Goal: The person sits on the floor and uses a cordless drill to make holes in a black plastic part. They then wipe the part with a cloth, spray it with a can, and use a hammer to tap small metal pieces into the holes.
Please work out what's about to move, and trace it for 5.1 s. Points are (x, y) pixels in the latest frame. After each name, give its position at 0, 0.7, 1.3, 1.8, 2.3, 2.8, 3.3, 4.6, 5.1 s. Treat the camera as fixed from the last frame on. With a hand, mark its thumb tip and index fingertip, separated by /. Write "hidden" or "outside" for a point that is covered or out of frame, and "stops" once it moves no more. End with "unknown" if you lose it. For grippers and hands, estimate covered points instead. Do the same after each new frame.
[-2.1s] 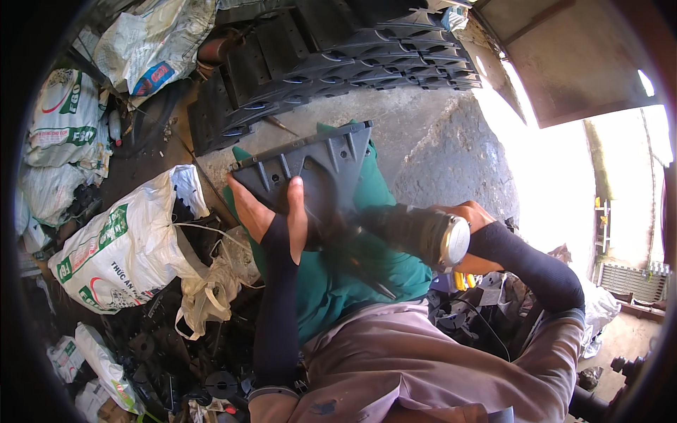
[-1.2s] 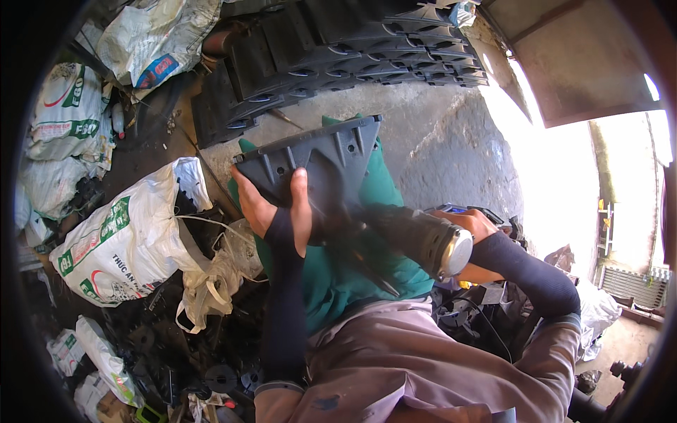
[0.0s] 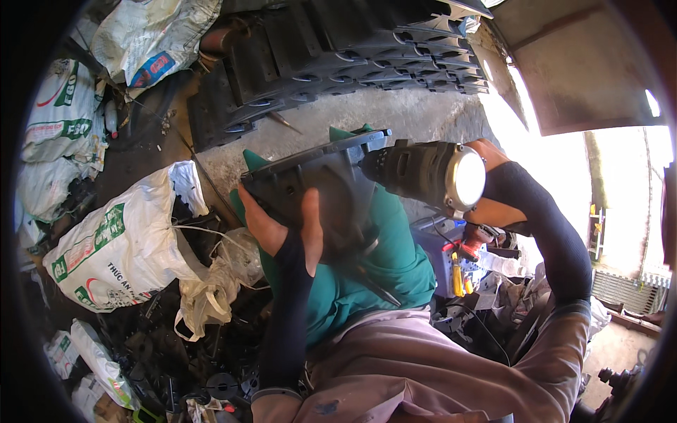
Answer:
black cordless drill: (432, 173) (426, 223) (411, 221) (418, 228) (396, 235) (430, 240) (421, 255) (388, 223) (389, 199)
left hand: (309, 195)/(243, 184) (317, 193)/(244, 184) (312, 189)/(246, 180) (294, 185)/(251, 171) (306, 188)/(257, 173) (300, 190)/(256, 173) (302, 188)/(260, 172) (309, 215)/(261, 187) (308, 208)/(264, 178)
right hand: (442, 206)/(440, 170) (443, 249)/(430, 212) (426, 245)/(414, 222) (434, 257)/(425, 234) (415, 255)/(397, 234) (437, 270)/(427, 245) (426, 278)/(417, 247) (409, 255)/(396, 225) (408, 235)/(397, 202)

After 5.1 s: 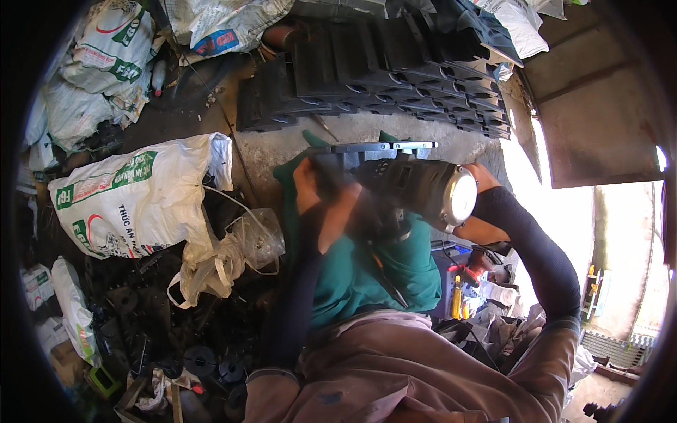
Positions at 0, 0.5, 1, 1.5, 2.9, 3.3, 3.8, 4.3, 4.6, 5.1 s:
black triangular plastic part: (365, 174) (374, 173) (377, 180) (375, 175) (375, 183) (374, 185) (376, 185) (373, 184) (369, 170) (373, 172)
black cordless drill: (425, 188) (437, 218) (412, 236) (423, 232) (428, 262) (433, 270) (421, 283) (439, 271) (443, 304) (376, 275)
left hand: (351, 188)/(318, 154) (363, 191)/(333, 159) (345, 187)/(342, 168) (357, 192)/(334, 161) (352, 176)/(347, 163) (364, 193)/(349, 174) (364, 183)/(357, 175) (357, 180)/(356, 177) (354, 162)/(348, 161) (238, 210)/(239, 208)
right hand: (437, 221)/(431, 193) (439, 254)/(434, 229) (418, 259)/(410, 219) (427, 262)/(417, 226) (434, 276)/(428, 242) (438, 281)/(433, 252) (428, 297)/(422, 261) (446, 289)/(440, 261) (449, 305)/(442, 283) (396, 299)/(391, 264)

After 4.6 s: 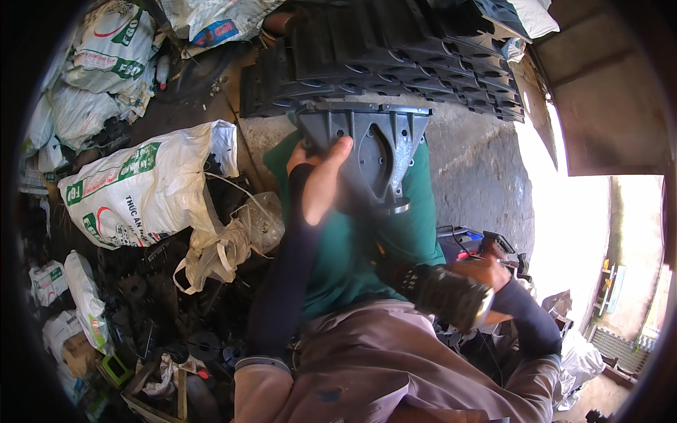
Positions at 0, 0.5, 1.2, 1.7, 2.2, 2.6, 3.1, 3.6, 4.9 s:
black triangular plastic part: (368, 150) (372, 152) (380, 156) (378, 161) (371, 162) (376, 159) (374, 151) (363, 141) (354, 158)
black cordless drill: (444, 294) (376, 260) (365, 268) stops
handful of small metal screws: hidden hidden hidden hidden hidden hidden hidden (292, 243) (329, 169)
left hand: (344, 140)/(341, 140) (238, 195)/(239, 193) (214, 263)/(218, 267) (228, 245)/(228, 249) (225, 249)/(225, 252) (221, 254)/(223, 252) (214, 258)/(213, 253) (279, 227)/(290, 243) (329, 148)/(341, 150)
right hand: (451, 295)/(444, 271) (397, 286)/(392, 250) (392, 240)/(379, 213) (384, 157)/(377, 137) (388, 168)/(384, 149) (387, 177)/(380, 160) (410, 190)/(402, 177) (342, 226)/(327, 213) (414, 146)/(413, 136)

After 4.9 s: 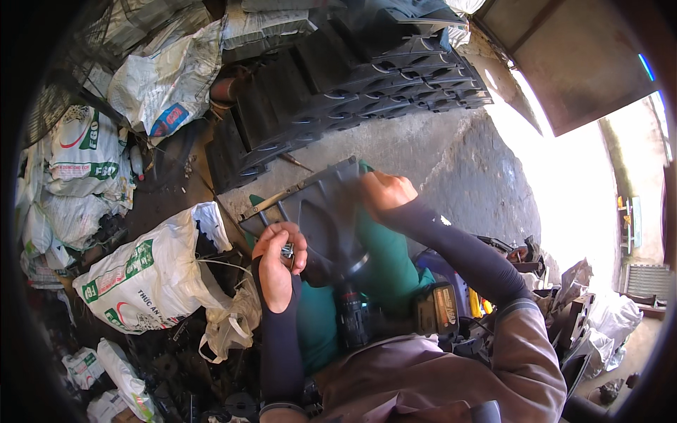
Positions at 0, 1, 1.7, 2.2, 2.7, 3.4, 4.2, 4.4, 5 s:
left hand: (281, 233)/(293, 230) (284, 238)/(297, 223) (293, 224)/(318, 229) (278, 240)/(287, 227) (284, 232)/(289, 226) (289, 230)/(292, 227) (293, 232)/(295, 232) (293, 230)/(293, 231) (284, 226)/(289, 226)
right hand: (368, 194)/(364, 184) (359, 206)/(352, 195) (325, 260)/(319, 245) (377, 212)/(375, 209) (369, 213)/(367, 212) (366, 215)/(366, 219) (362, 216)/(370, 219) (360, 214)/(366, 214) (358, 209)/(366, 213)

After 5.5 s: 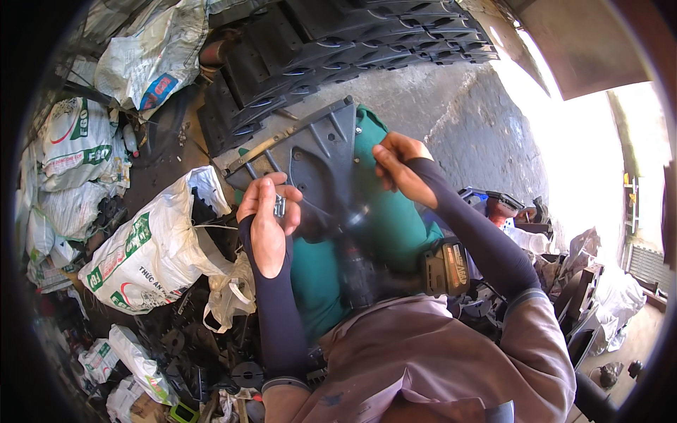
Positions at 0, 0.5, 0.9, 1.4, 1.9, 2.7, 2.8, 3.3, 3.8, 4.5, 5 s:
black cordless drill: (359, 280) (357, 271) (359, 313) (337, 322) stops
handful of small metal screws: (279, 206) (286, 232) (262, 284) (283, 280) (281, 280) (248, 276) (254, 272) (294, 243) (284, 222) (272, 193) (284, 189)
yellow-handled pliers: hidden hidden hidden hidden hidden (360, 301) (363, 284) (362, 260) stops
left hand: (267, 176)/(282, 178) (277, 204)/(293, 204) (256, 262)/(277, 262) (267, 253)/(288, 254) (265, 254)/(286, 256) (237, 265)/(242, 249) (243, 261)/(249, 244) (286, 227)/(294, 209) (332, 197)/(327, 189) (261, 185)/(273, 164) (278, 191)/(283, 163)
right hand: (374, 156)/(381, 166) (387, 279)/(378, 263) (401, 311)/(384, 294) (358, 286)/(356, 275) (360, 272)/(359, 244) (375, 294)/(362, 286) (371, 279)/(362, 267) (360, 256)/(350, 241) (344, 201)/(334, 198) (370, 196)/(369, 194) (365, 195)/(373, 193)

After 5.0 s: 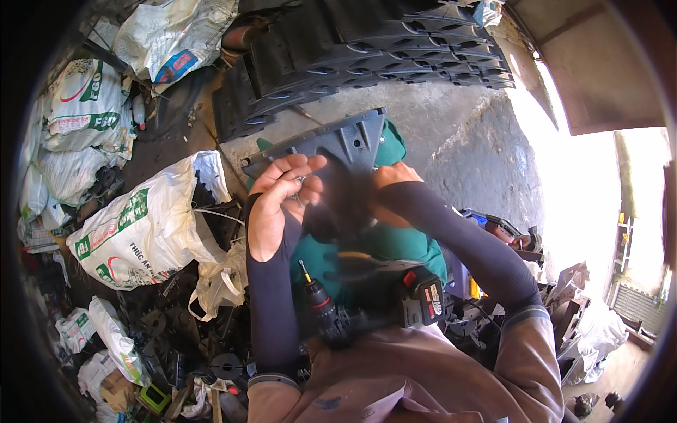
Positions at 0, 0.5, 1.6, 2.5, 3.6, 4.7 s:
black triangular plastic part: (331, 171) (324, 157) (326, 167) (320, 157) stops
handful of small metal screws: (299, 185) hidden (290, 199) hidden (276, 192) hidden
left hand: (294, 187)/(302, 160) (302, 192)/(314, 158) (281, 169)/(297, 166) (287, 168)/(320, 185) (271, 194)/(280, 170) (297, 175)/(319, 190)
right hand: (375, 203)/(382, 202) (344, 188)/(341, 174) (349, 182)/(343, 172) (315, 191)/(308, 175) (332, 187)/(329, 181) (334, 198)/(327, 187)

